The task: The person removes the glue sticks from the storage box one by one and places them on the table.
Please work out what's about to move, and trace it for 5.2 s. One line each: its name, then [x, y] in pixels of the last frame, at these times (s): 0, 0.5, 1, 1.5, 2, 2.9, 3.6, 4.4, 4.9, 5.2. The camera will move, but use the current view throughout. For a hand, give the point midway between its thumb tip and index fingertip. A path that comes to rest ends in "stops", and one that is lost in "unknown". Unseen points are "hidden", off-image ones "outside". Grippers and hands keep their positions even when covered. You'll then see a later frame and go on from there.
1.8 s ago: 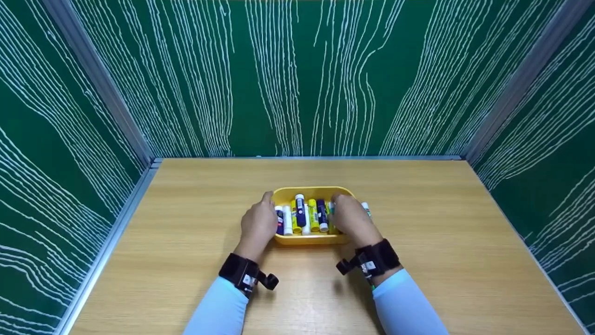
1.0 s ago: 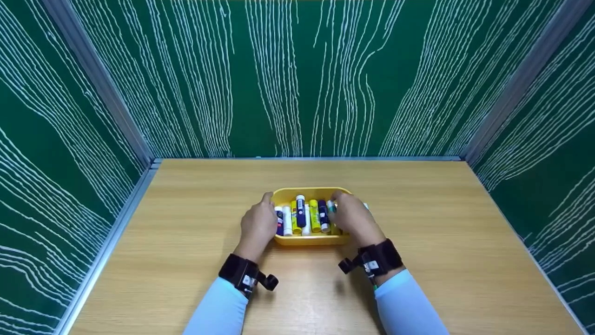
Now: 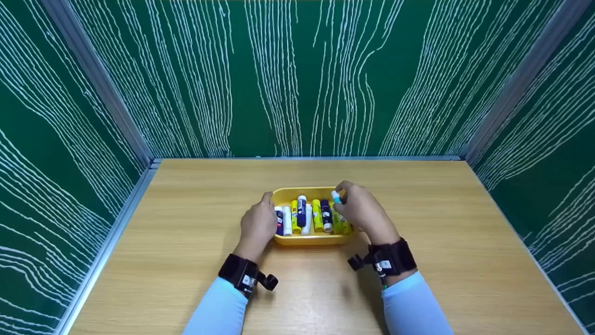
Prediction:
teal and white glue stick: [337, 200] [344, 196] [356, 193] [364, 192] [370, 196] [372, 209] [371, 209] [373, 214] stops
right hand: [347, 197] [353, 193] [365, 189] [374, 188] [379, 194] [383, 204] [383, 206] [380, 190] [355, 189] [343, 192]

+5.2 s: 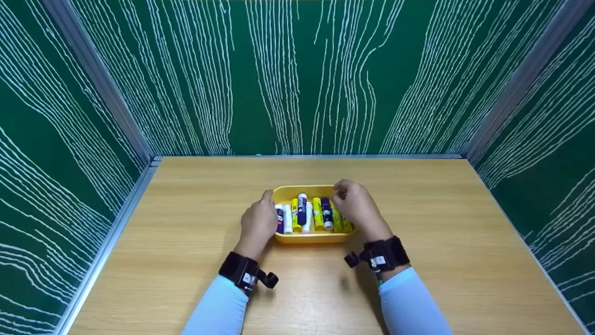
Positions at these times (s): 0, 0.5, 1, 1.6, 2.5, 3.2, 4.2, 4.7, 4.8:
navy blue glue stick with white end: [302, 209] [302, 209] [302, 209] [303, 207] [308, 206] [309, 205] [324, 194] [337, 188] [340, 188]
right hand: [344, 191] [324, 194] [315, 201] [311, 208] [319, 202] [320, 203] [333, 188] [349, 182] [351, 181]

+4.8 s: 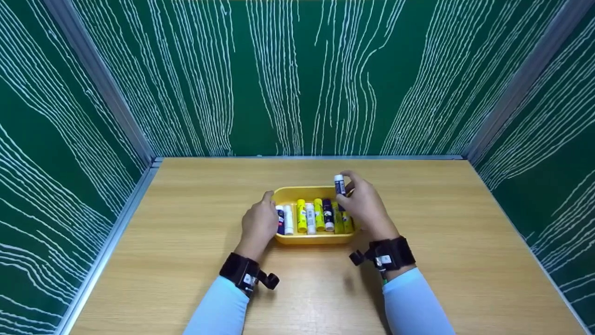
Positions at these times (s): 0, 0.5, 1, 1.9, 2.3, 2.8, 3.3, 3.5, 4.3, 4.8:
navy blue glue stick with white end: [340, 189] [353, 186] [369, 185] [382, 196] [382, 203] [382, 208] stops
right hand: [351, 182] [365, 178] [380, 177] [392, 190] [394, 196] [392, 201] [392, 202] [392, 202] [380, 185] [349, 192]

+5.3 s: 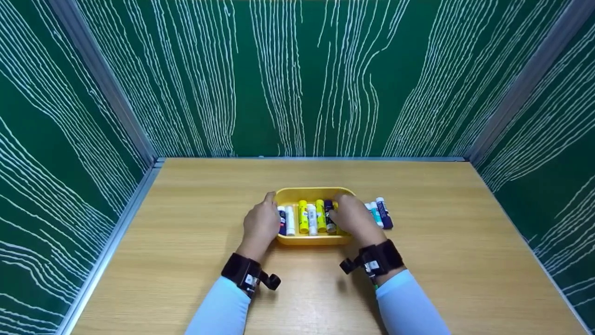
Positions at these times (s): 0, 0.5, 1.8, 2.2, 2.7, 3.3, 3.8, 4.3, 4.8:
yellow glue stick: [336, 207] hidden [333, 213] [334, 213] [332, 215] [331, 220] [331, 216] [333, 210] [337, 203]
right hand: [342, 203] [345, 210] [344, 209] [342, 209] [341, 215] [338, 219] [342, 218] [342, 206] [347, 198]

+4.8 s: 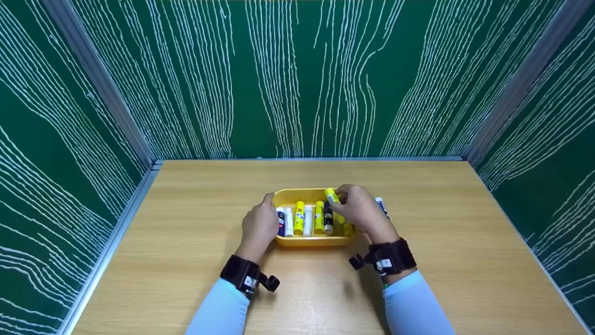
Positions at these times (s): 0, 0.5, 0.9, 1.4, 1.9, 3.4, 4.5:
yellow glue stick: [335, 202] [342, 196] [352, 192] [368, 191] [383, 194] [390, 206] [391, 212]
right hand: [346, 198] [354, 192] [364, 189] [379, 185] [395, 189] [403, 205] [401, 192]

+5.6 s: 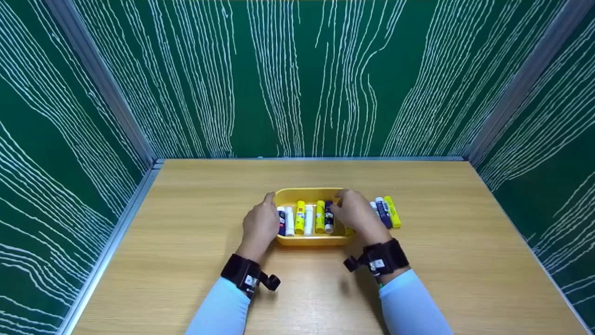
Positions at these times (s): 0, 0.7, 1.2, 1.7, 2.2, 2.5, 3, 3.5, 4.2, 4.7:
dark purple glue stick: [329, 217] [329, 217] [327, 215] [326, 215] [325, 215] [325, 215] [326, 213] [330, 209] [344, 198] [363, 190]
right hand: [344, 200] [338, 210] [334, 211] [334, 209] [333, 211] [333, 210] [334, 206] [338, 200] [353, 188] [374, 181]

